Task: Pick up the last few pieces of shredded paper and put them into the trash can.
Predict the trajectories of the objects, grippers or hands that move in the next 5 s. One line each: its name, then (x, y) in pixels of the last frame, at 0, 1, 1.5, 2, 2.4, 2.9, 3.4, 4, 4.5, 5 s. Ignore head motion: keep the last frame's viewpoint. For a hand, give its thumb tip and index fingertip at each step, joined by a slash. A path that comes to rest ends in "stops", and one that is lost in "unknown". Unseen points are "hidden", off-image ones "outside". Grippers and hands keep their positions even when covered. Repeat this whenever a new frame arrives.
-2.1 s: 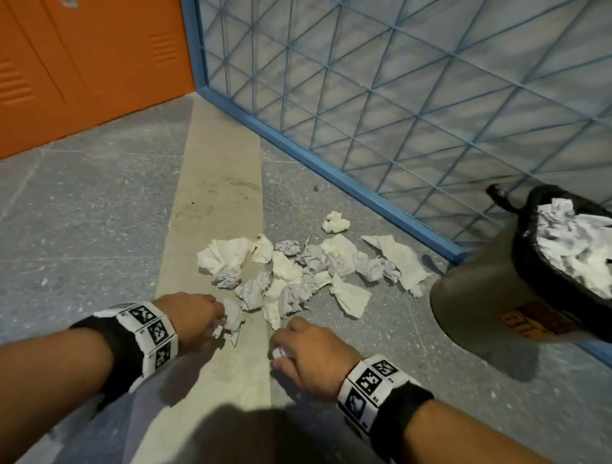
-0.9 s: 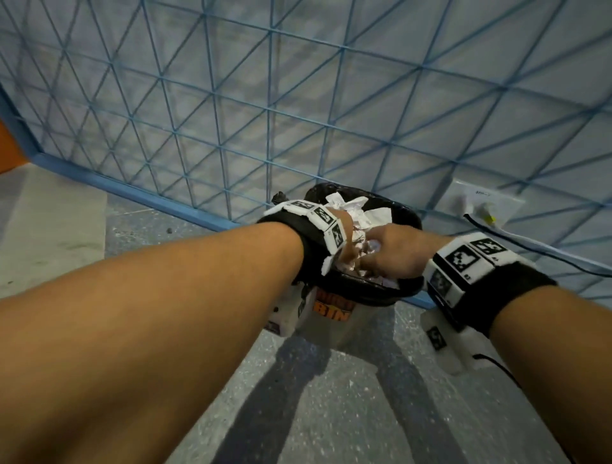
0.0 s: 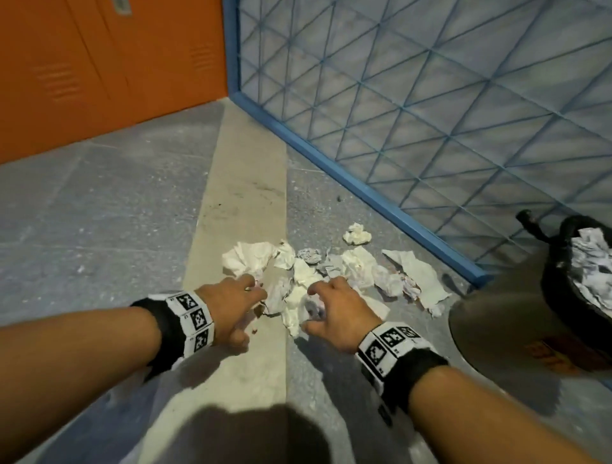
large white crumpled paper: (249, 258) (249, 258) (249, 258) (249, 258) (249, 258) (249, 258) (248, 270) (499, 122) outside hidden
gray printed paper ball: (253, 279) (253, 279) (253, 279) (253, 279) (253, 279) (253, 279) (324, 241) (477, 159) hidden hidden
white paper strip: (293, 311) (293, 311) (293, 311) (293, 311) (293, 311) (293, 311) (287, 323) (516, 234) outside outside
gray crumpled paper: (277, 295) (516, 282) outside hidden hidden hidden hidden hidden hidden hidden
gray crumpled paper: (313, 307) (468, 259) outside hidden hidden hidden hidden hidden hidden hidden
left hand: (246, 344)/(260, 301) (350, 239)/(365, 209) outside outside (476, 195)/(475, 173) (248, 297)/(264, 257) (250, 300)/(250, 299) (496, 174)/(492, 159) outside/(610, 283) outside
right hand: (302, 326)/(309, 291) (446, 272)/(438, 242) outside outside outside (288, 310)/(313, 273) (303, 326)/(300, 326) (564, 247)/(557, 242) outside outside

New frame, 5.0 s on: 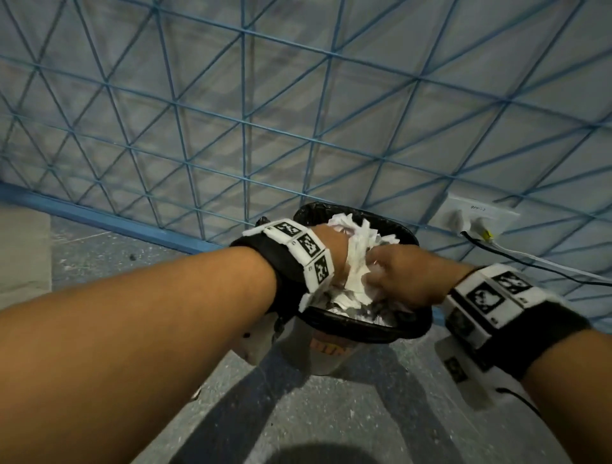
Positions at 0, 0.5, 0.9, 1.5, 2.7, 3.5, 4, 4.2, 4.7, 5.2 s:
gray creased paper: (112, 361) (112, 361) (112, 361) (112, 361) (112, 361) (112, 361) (112, 361) (112, 361) (115, 380) outside
small white crumpled paper: (38, 377) (38, 377) (38, 377) (38, 377) (38, 377) (38, 377) (38, 377) (38, 377) (52, 393) outside
gray printed paper ball: (77, 353) (77, 353) (77, 353) (86, 363) hidden hidden hidden hidden hidden hidden
flat white paper scrap: (171, 381) (171, 381) (171, 381) (145, 382) hidden hidden hidden hidden hidden hidden
twisted white paper scrap: (47, 405) (47, 405) (47, 405) (87, 396) hidden hidden hidden hidden hidden hidden
left hand: (347, 265)/(345, 249) (166, 274)/(174, 247) outside/(34, 389) (73, 404)/(93, 369) (341, 293)/(340, 287) (323, 235)/(329, 228) outside/(4, 383) outside/(10, 452) outside/(48, 389) outside
right hand: (366, 276)/(365, 268) (230, 294)/(240, 264) (135, 419)/(155, 345) (152, 392)/(139, 372) (367, 308)/(368, 293) (373, 260)/(363, 213) (99, 429)/(116, 374) (77, 459)/(88, 388) (100, 442)/(97, 382) outside/(109, 453)

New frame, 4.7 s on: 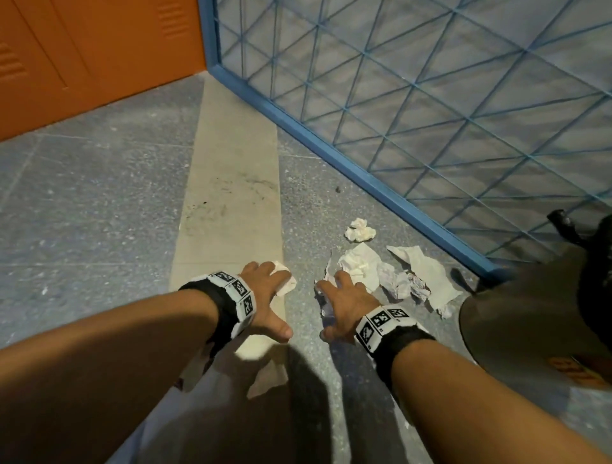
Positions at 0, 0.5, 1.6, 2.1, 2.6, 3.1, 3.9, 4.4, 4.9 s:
long torn white paper: (428, 275) (428, 275) (428, 275) (428, 275) (428, 275) (428, 275) (476, 266) outside outside
crumpled cream paper sheet: (361, 265) (361, 265) (361, 265) (361, 265) (361, 265) (372, 265) (456, 204) outside outside
gray creased paper: (326, 292) (326, 364) outside hidden hidden hidden hidden hidden hidden
small white crumpled paper: (285, 280) (277, 383) hidden hidden hidden hidden hidden hidden hidden
left hand: (291, 340)/(290, 277) (269, 386)/(273, 371) outside outside (393, 250)/(391, 229) (370, 291)/(374, 266) (431, 217)/(427, 217) outside outside
right hand: (325, 338)/(319, 289) (337, 373)/(325, 349) outside outside (464, 269)/(463, 258) (416, 305)/(423, 287) (516, 297)/(512, 304) outside outside

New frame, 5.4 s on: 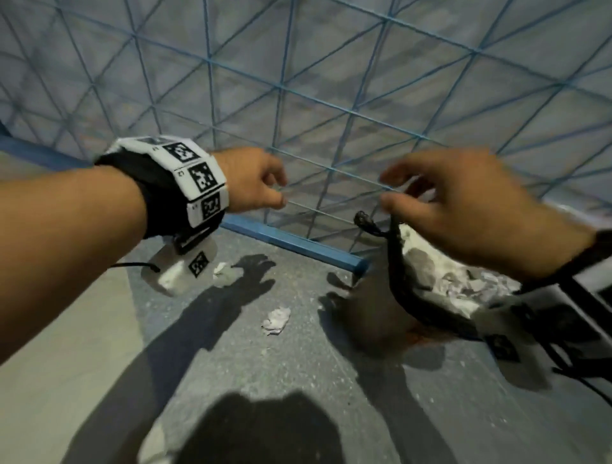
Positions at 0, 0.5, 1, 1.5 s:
cream crumpled paper ball: (224, 274) (235, 268) (263, 260) hidden
lilac crumpled paper: (276, 320) (268, 321) (274, 354) hidden
left hand: (289, 203)/(288, 185) (237, 299)/(249, 276) (267, 266)/(274, 253) (465, 236)/(464, 211)
right hand: (381, 197)/(379, 183) (255, 333)/(267, 300) (272, 355)/(264, 336) (507, 258)/(517, 233)

